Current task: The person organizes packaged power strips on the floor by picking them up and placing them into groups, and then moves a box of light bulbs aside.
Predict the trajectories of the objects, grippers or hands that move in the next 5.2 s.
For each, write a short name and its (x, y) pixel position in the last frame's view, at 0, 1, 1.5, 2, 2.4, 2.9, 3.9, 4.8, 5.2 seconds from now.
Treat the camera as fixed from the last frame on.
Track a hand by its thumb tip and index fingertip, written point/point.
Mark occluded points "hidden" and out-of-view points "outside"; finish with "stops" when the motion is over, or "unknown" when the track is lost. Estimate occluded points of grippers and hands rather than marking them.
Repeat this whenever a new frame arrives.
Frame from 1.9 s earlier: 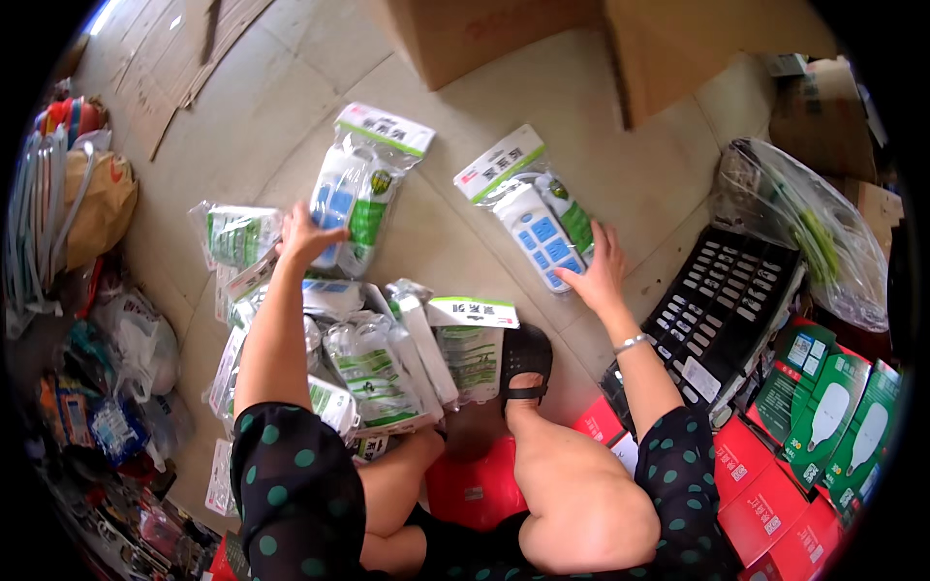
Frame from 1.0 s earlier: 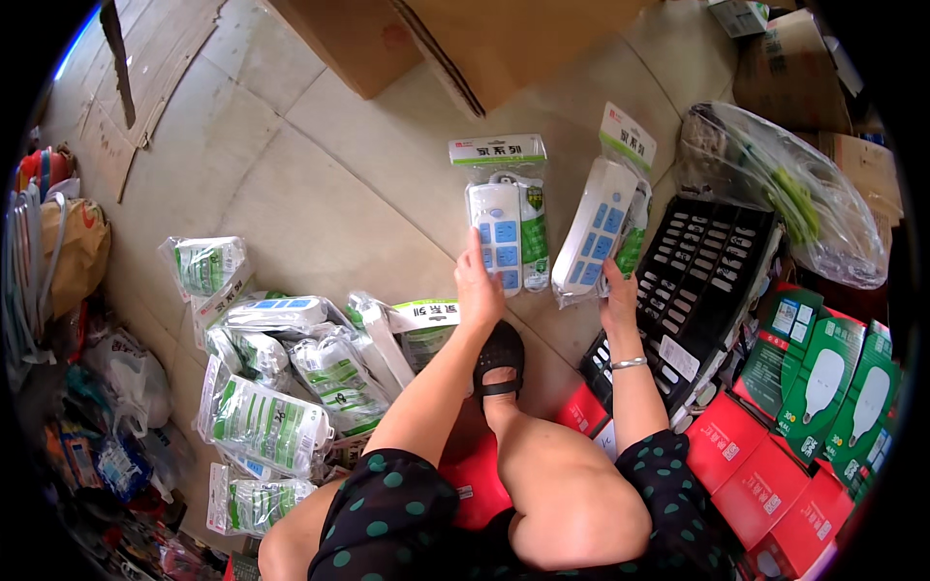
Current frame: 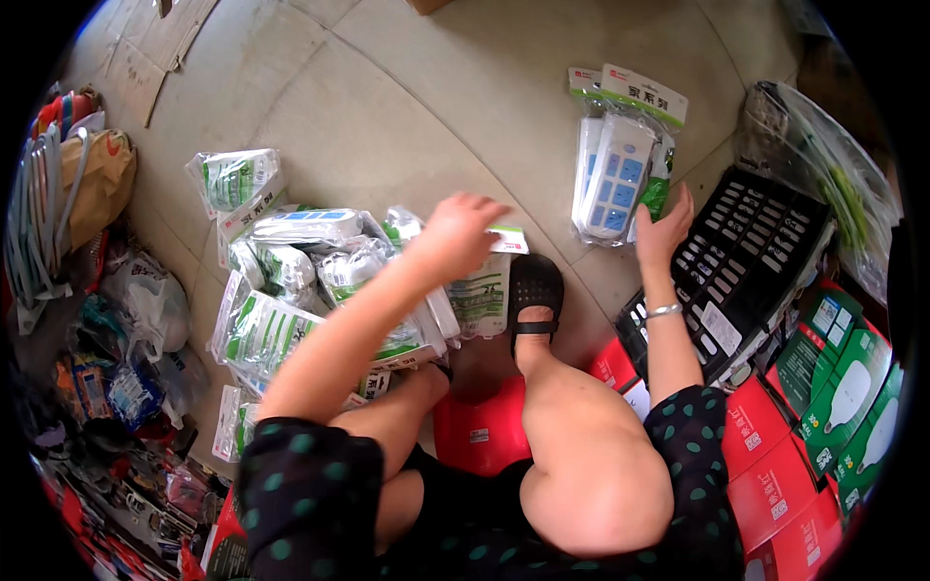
packaged wide power strip: (628, 163) (607, 206) stops
packaged wide power strip: (482, 288) (463, 275) (638, 182) (630, 192) (630, 192) (630, 192) hidden hidden hidden
packaged wide power strip: (430, 290) (430, 290) (430, 290) (450, 248) (661, 213) (658, 186) (671, 182) stops
packaged wide power strip: hidden hidden hidden hidden (437, 258) (437, 258) (535, 119) (523, 109) (523, 109)
packaged narrow power strip: (381, 312) (381, 312) (381, 312) (381, 312) (381, 312) (381, 312) (393, 308) (419, 296) (444, 273)
left hand: (494, 240)/(506, 213) (406, 225)/(411, 199) (364, 264)/(349, 222) (385, 270)/(362, 212) (381, 272)/(360, 217) (378, 272)/(357, 214) (385, 274)/(379, 229) (386, 296)/(394, 257) (454, 353)/(477, 339)
right hand: (643, 204)/(678, 181) (494, 281)/(498, 237) (642, 201)/(677, 197) (454, 281)/(467, 257) (664, 254)/(694, 232) (608, 228)/(625, 207) (515, 201)/(536, 173) (447, 310)/(438, 247) (471, 257)/(466, 234)

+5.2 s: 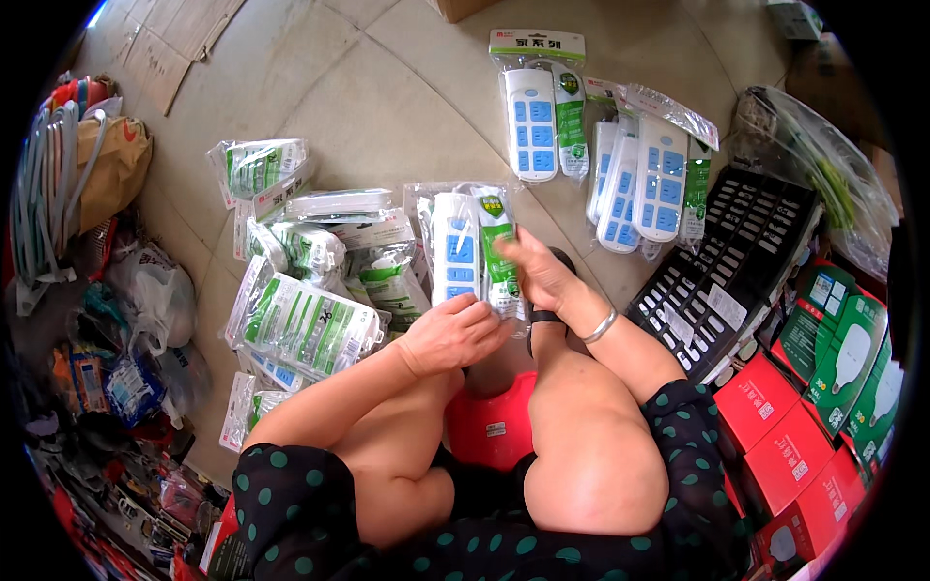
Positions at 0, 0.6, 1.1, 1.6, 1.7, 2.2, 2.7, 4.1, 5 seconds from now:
packaged narrow power strip: (472, 254) (465, 184) (461, 157) (452, 136) (452, 136) (452, 136) hidden hidden hidden
packaged narrow power strip: (334, 203) (333, 212) (311, 158) (390, 211) (431, 237) (479, 154) (443, 135) (382, 124) (382, 124)
packaged narrow power strip: (395, 288) (395, 288) (395, 288) (395, 288) (395, 288) (395, 288) (402, 291) (471, 263) (464, 295)
packaged narrow power strip: (305, 250) (305, 250) (305, 250) (305, 250) (305, 250) (305, 250) (305, 250) (309, 251) (453, 230)
left hand: (478, 336)/(501, 322) (353, 224)/(364, 197) (310, 182)/(300, 166) (383, 248)/(369, 198) (425, 276)/(452, 258) (395, 251)/(401, 220) (401, 248)/(395, 244) (340, 273)/(339, 227) (449, 354)/(438, 343)
right hand: (495, 242)/(486, 225) (483, 184)/(485, 150) (474, 223)/(494, 186) (479, 179)/(448, 203) (490, 185)/(437, 213) (493, 190)/(496, 161) (465, 180)/(476, 143) (497, 298)/(509, 254) (481, 249)/(443, 245)

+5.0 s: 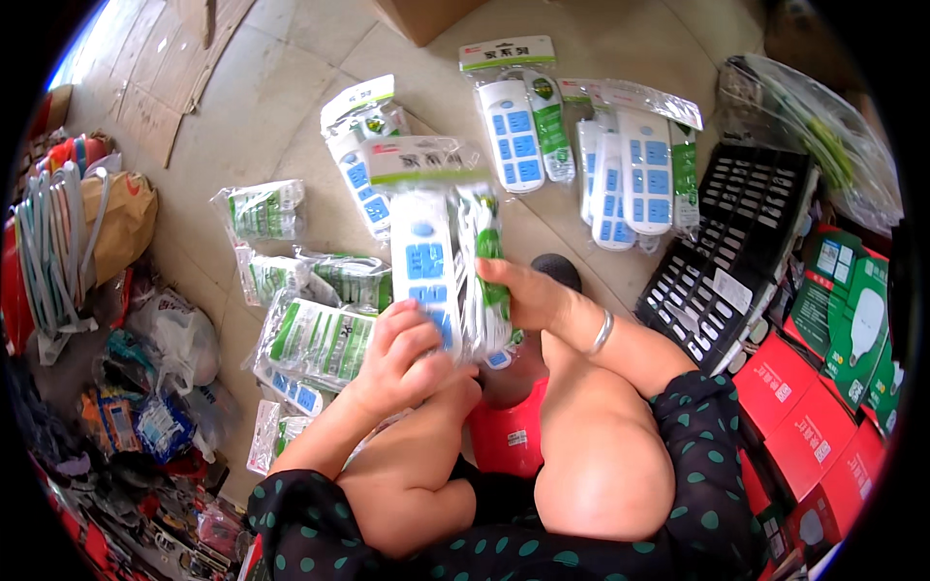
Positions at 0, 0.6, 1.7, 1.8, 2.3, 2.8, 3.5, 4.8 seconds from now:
packaged narrow power strip: (443, 254) (470, 282) (322, 198) stops
packaged narrow power strip: (263, 209) (263, 209) (271, 200) (273, 205) (432, 221) (426, 226) (355, 168) (355, 168)
packaged narrow power strip: (276, 276) (276, 276) (276, 276) (276, 276) (276, 276) (276, 276) (263, 277) (243, 250)
left hand: (453, 371)/(439, 362) (354, 275)/(346, 261) (303, 200)/(303, 211) (295, 207)/(296, 215) (432, 309)/(424, 269) (437, 269)/(434, 236) (317, 264)/(312, 240) (255, 311)/(245, 278)
right hand: (473, 269)/(440, 267) (493, 311)/(482, 280) (535, 251)/(529, 230) (532, 250)/(526, 231) (472, 230)/(463, 205) (485, 250)/(472, 213) (530, 233)/(523, 210) (539, 229)/(533, 212)

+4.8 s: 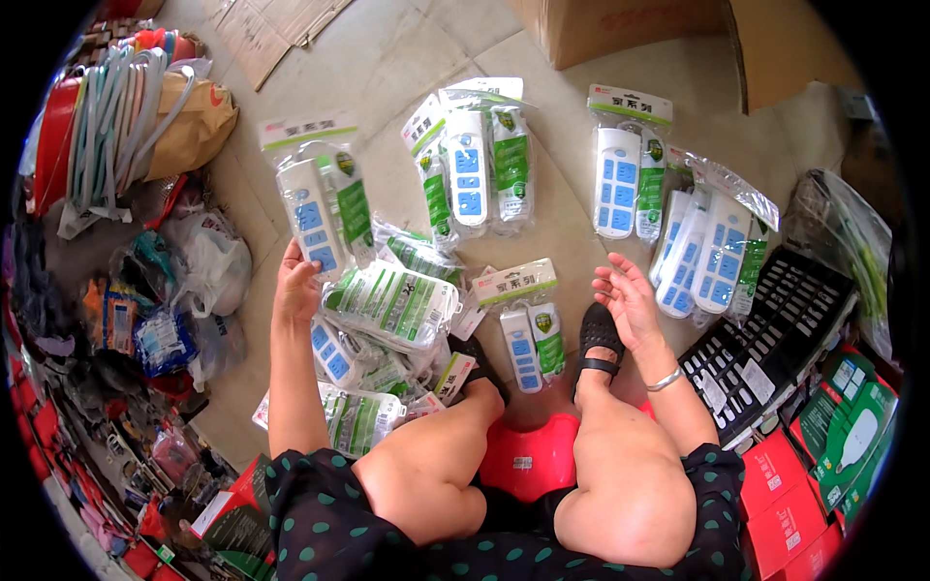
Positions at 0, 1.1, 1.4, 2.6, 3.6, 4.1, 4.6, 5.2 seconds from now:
packaged narrow power strip: (323, 200) (428, 174) stops
packaged wide power strip: (389, 305) (377, 297) (390, 289) (625, 197) stops
packaged narrow power strip: (334, 353) (334, 353) (334, 353) (334, 353) (314, 334) (579, 277) (492, 252) (382, 173)
left hand: (313, 265)/(311, 229) (408, 348)/(422, 282) (400, 337)/(428, 301) (357, 297)/(346, 269) (316, 331)/(319, 319) (546, 420)/(566, 414) (478, 297)/(475, 256) (380, 218)/(358, 202)

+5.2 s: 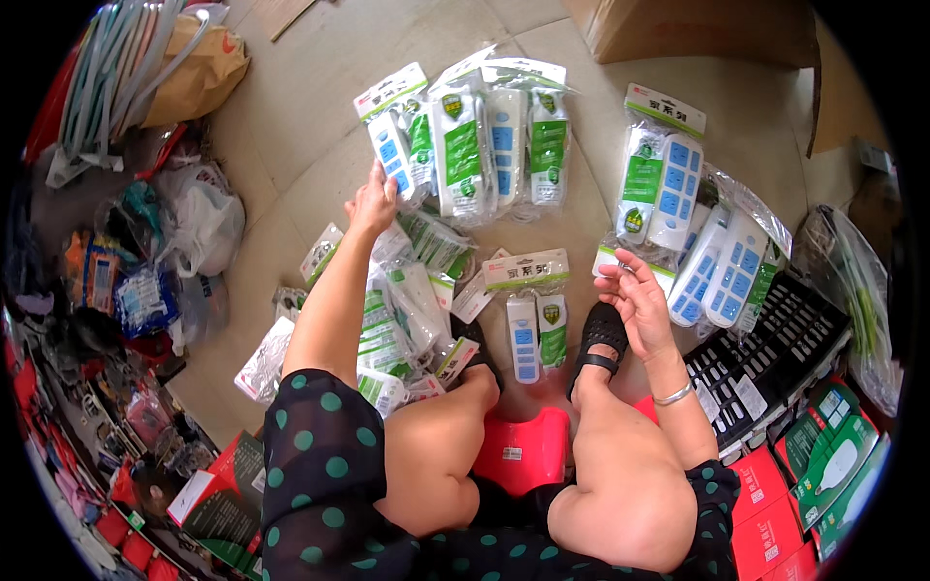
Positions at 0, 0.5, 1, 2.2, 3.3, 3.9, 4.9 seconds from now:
packaged wide power strip: (436, 244) (436, 244) (412, 253) (665, 199) (680, 189) stops
packaged narrow power strip: (381, 322) (381, 322) (381, 322) (359, 320) (314, 380) (571, 316) (392, 159)
left hand: (385, 187)/(362, 168) (378, 236)/(361, 215) (371, 273)/(369, 258) (399, 336)/(403, 302) (265, 392)/(270, 363) (520, 414)/(556, 385) (395, 223)/(375, 205)
right hand: (619, 279)/(611, 254) (613, 285)/(606, 265) (615, 282)/(608, 261) (670, 254)/(681, 221) (589, 311)/(581, 288) (589, 298)/(567, 264) (625, 280)/(618, 257)

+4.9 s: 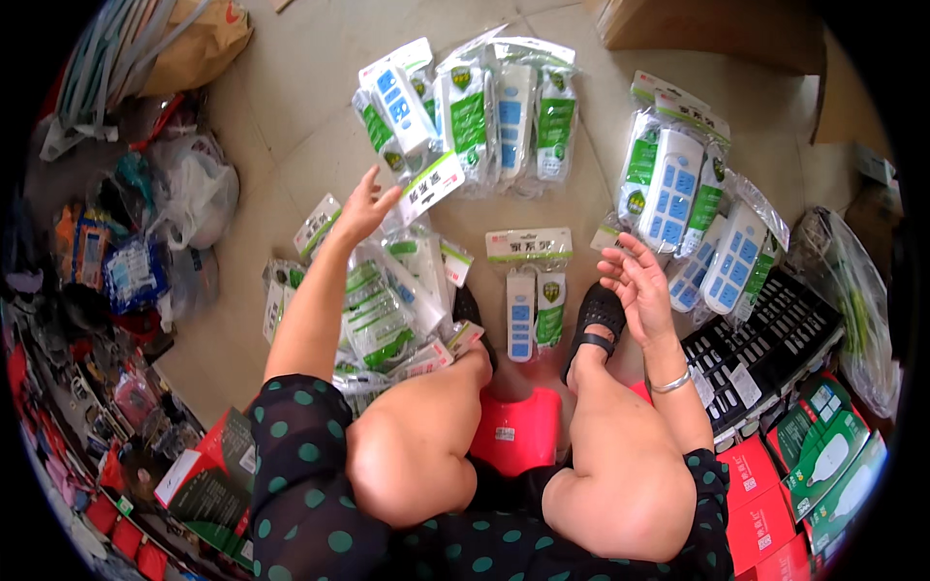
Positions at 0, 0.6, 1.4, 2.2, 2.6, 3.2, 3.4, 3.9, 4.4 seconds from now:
packaged narrow power strip: (403, 128) (371, 136) (371, 136) (371, 136) (371, 136) (371, 136) (371, 136) (371, 136) hidden
packaged narrow power strip: (375, 312) (365, 317) (567, 247) (404, 117) stops
packaged wide power strip: (413, 295) (413, 295) (413, 295) (393, 293) (416, 312) (627, 220) (664, 221) (684, 181) (675, 182)
packaged wide power strip: hidden (425, 268) (425, 268) (425, 268) (425, 268) (425, 268) (425, 268) (417, 288) (387, 288)
left hand: (399, 194)/(378, 177) (351, 292)/(333, 258) (526, 306)/(520, 245) (394, 267)/(366, 227) (408, 281)/(398, 261) (528, 239)/(523, 214) (563, 301)/(570, 266) (416, 294)/(382, 244) (394, 298)/(377, 262)
right hand: (629, 261)/(622, 238) (600, 269)/(587, 258) (589, 299)/(574, 239) (623, 263)/(616, 240) (603, 273)/(598, 244) (666, 289)/(627, 244) (667, 251)/(659, 224) (678, 246)/(704, 219) (621, 265)/(623, 239)

